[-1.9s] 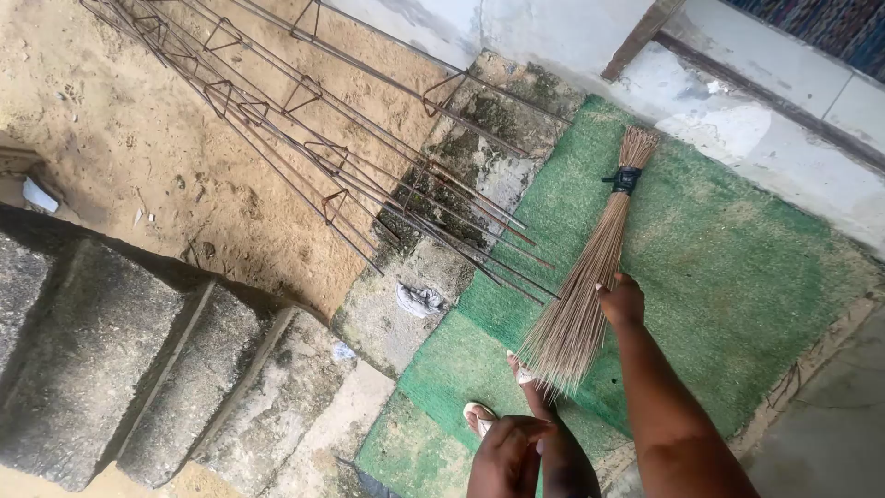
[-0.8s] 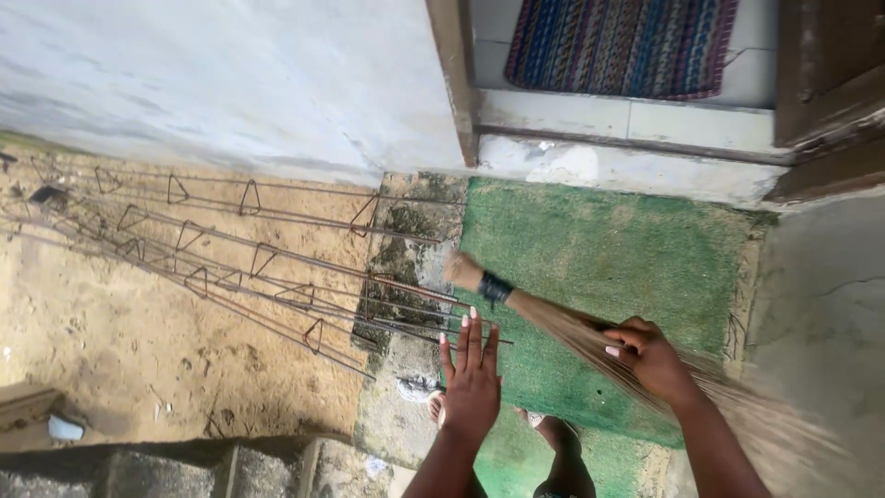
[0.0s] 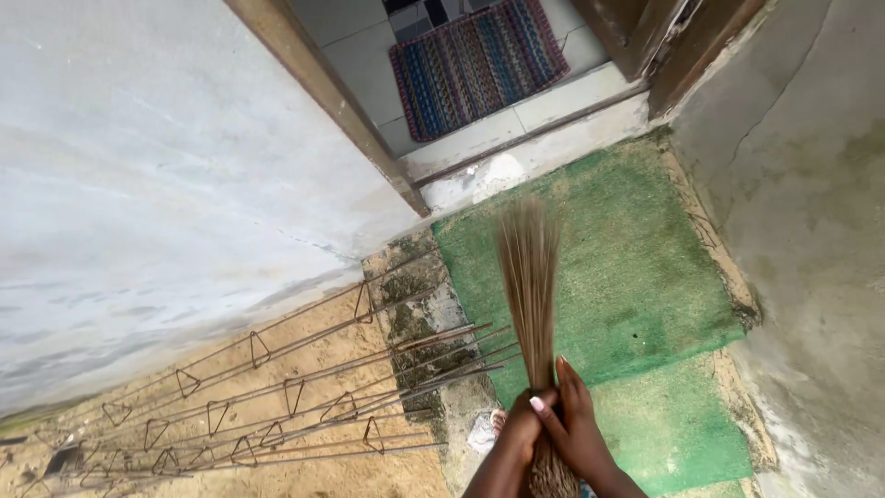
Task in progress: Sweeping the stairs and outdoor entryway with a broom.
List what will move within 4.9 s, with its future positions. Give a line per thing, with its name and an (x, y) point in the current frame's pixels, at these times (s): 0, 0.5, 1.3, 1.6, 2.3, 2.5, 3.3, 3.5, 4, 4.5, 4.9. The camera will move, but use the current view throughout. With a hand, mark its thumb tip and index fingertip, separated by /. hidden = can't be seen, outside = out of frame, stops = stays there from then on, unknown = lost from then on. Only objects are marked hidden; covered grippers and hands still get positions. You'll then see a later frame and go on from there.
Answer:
straw hand broom with black binding: (535, 346) (581, 328) (516, 277) (626, 341) (607, 223) (624, 218) (636, 219) (690, 270) (702, 280) (708, 294) (643, 269)
left hand: (556, 389)/(562, 393) (553, 366)/(554, 345) (519, 336)/(513, 312) (512, 335)/(506, 311) (534, 336)/(529, 313) (535, 331)/(529, 307) (562, 332)/(554, 305) (564, 330)/(555, 302) (572, 340)/(565, 313) (569, 349)/(564, 321) (566, 354)/(564, 326)
right hand: (543, 397)/(564, 356) (563, 366)/(552, 358) (503, 323)/(507, 321) (581, 342)/(575, 348) (578, 248)/(576, 248) (605, 239)/(593, 244) (626, 242)/(607, 244) (675, 274)/(655, 272) (710, 303)/(694, 285) (688, 303)/(671, 298) (636, 296)/(625, 295)

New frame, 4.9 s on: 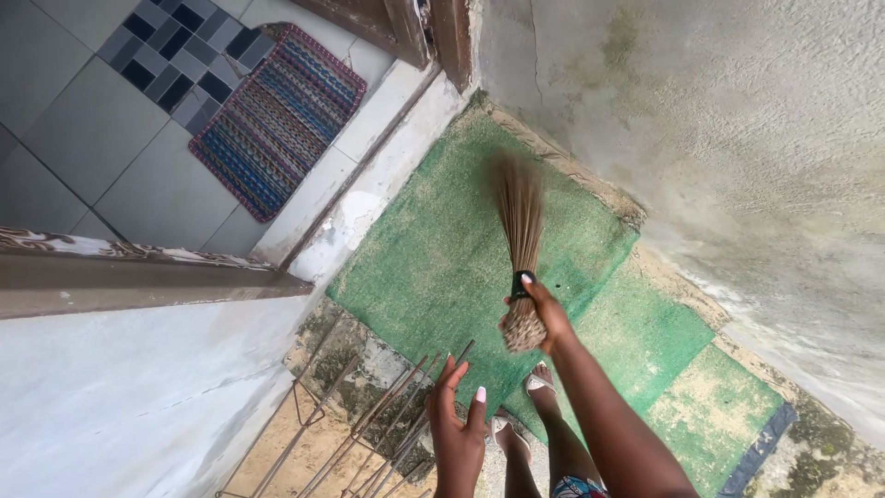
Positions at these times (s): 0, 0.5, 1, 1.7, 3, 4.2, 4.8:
straw hand broom with black binding: (521, 249) (497, 254) (444, 216) (459, 300) (493, 241) (495, 247) (578, 232)
left hand: (481, 393)/(466, 366) (472, 380)/(457, 355) (435, 387)/(419, 361) (431, 379)/(415, 358) (444, 381)/(420, 367) (429, 406)/(405, 390) (438, 403)/(414, 385)
right hand: (528, 280)/(524, 280) (498, 295)/(505, 288) (433, 256)/(448, 250) (497, 343)/(490, 300) (528, 306)/(524, 264) (544, 295)/(539, 253) (597, 309)/(600, 266)

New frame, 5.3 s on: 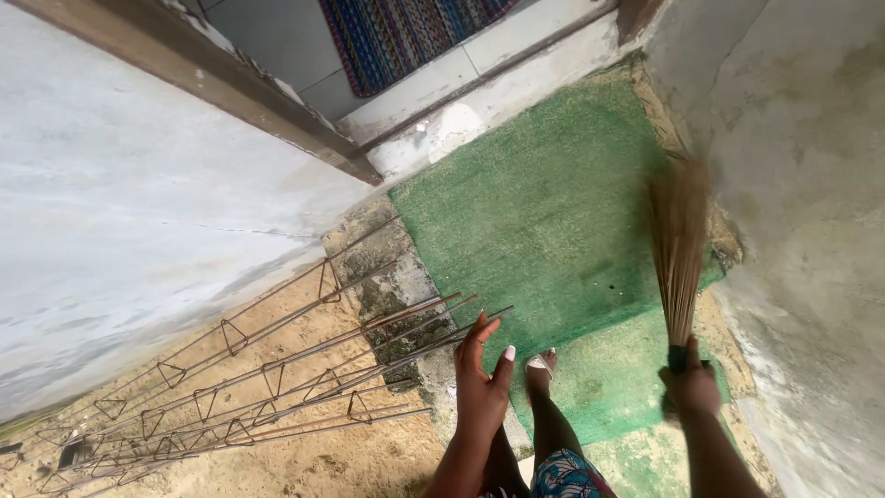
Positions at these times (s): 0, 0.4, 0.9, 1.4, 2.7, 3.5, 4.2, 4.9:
straw hand broom with black binding: (678, 288) (535, 309) (587, 341) (665, 385) (639, 372) (590, 293) (582, 218) (643, 110)
left hand: (513, 352)/(498, 322) (547, 364)/(535, 332) (547, 386)/(544, 353) (528, 410)/(526, 376) (555, 397)/(543, 361) (580, 354)/(545, 336) (569, 382)/(537, 374) (562, 392)/(529, 388)
right hand: (659, 374)/(689, 336) (546, 396)/(565, 354) (532, 385)/(538, 386) (626, 380)/(619, 378) (634, 431)/(656, 416) (678, 351)/(661, 323) (649, 272)/(646, 250) (683, 192)/(688, 138)

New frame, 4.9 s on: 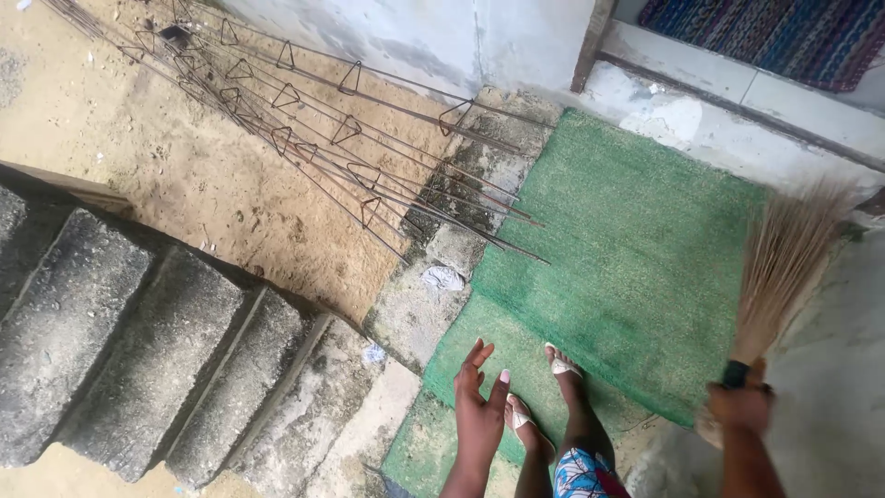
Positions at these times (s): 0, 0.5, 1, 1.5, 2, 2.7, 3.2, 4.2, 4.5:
straw hand broom with black binding: (763, 311) (606, 290) (494, 160) (506, 177) (665, 281) (558, 210) (605, 278) (747, 392) (729, 339)
left hand: (506, 377)/(489, 348) (524, 369)/(506, 344) (463, 380)/(445, 356) (456, 358)/(436, 338) (464, 356)/(445, 336) (483, 369)/(466, 343) (517, 396)/(504, 363) (582, 471)/(575, 430) (595, 480)/(587, 435)
right hand: (701, 383)/(756, 363) (611, 368)/(636, 317) (495, 190)/(499, 187) (495, 172)/(488, 177) (617, 267)/(614, 269) (562, 247)/(580, 226) (597, 320)/(615, 302) (721, 405)/(704, 406) (704, 353)/(714, 351)

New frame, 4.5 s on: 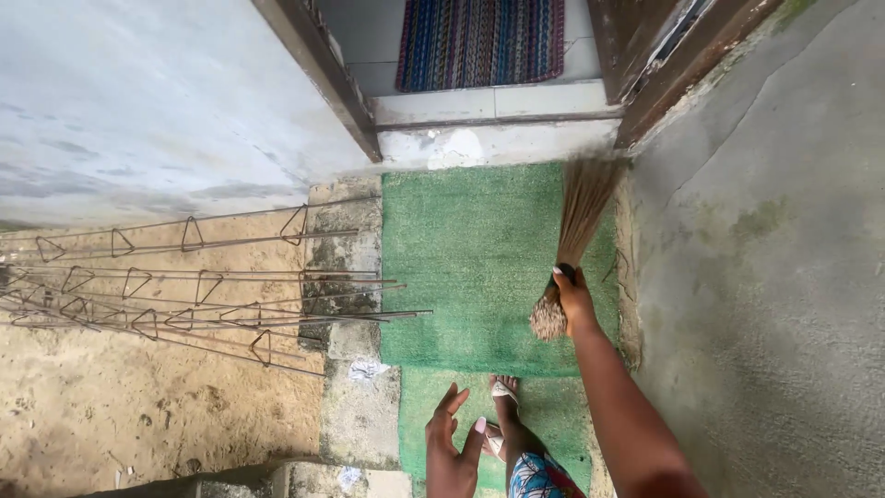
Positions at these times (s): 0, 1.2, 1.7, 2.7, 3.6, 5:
straw hand broom with black binding: (571, 246) (513, 251) (551, 258) (582, 348) (576, 303) (534, 444)
left hand: (482, 423)/(463, 389) (521, 321)/(516, 291) (461, 308)/(464, 286) (489, 337)/(492, 308) (504, 345)/(506, 313) (476, 332)/(482, 303)
right hand: (558, 268)/(572, 262) (505, 305)/(530, 281) (512, 279)/(537, 284) (562, 351)/(551, 347) (569, 314)/(553, 311) (498, 421)/(497, 432)

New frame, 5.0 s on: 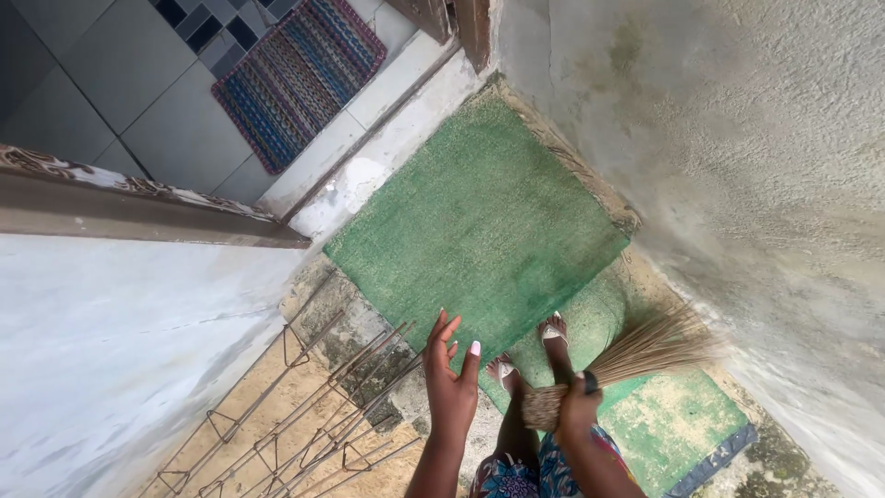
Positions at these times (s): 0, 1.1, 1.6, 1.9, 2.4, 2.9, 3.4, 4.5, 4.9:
straw hand broom with black binding: (619, 362) (591, 311) (405, 272) (531, 236) (508, 228) (493, 283) (575, 305) (508, 187) (423, 265)
left hand: (477, 346)/(459, 318) (441, 346)/(422, 322) (434, 337)/(411, 315) (421, 342)/(390, 321) (462, 328)/(445, 302) (467, 328)/(452, 300) (442, 327)/(421, 306) (436, 380)/(409, 377) (426, 398)/(401, 400)
right hand: (576, 373)/(586, 380) (559, 347)/(571, 349) (433, 300)/(434, 288) (528, 266)/(545, 269) (510, 257)/(510, 252) (501, 313)/(506, 307) (563, 339)/(576, 340) (544, 249)/(535, 210) (503, 282)/(461, 248)

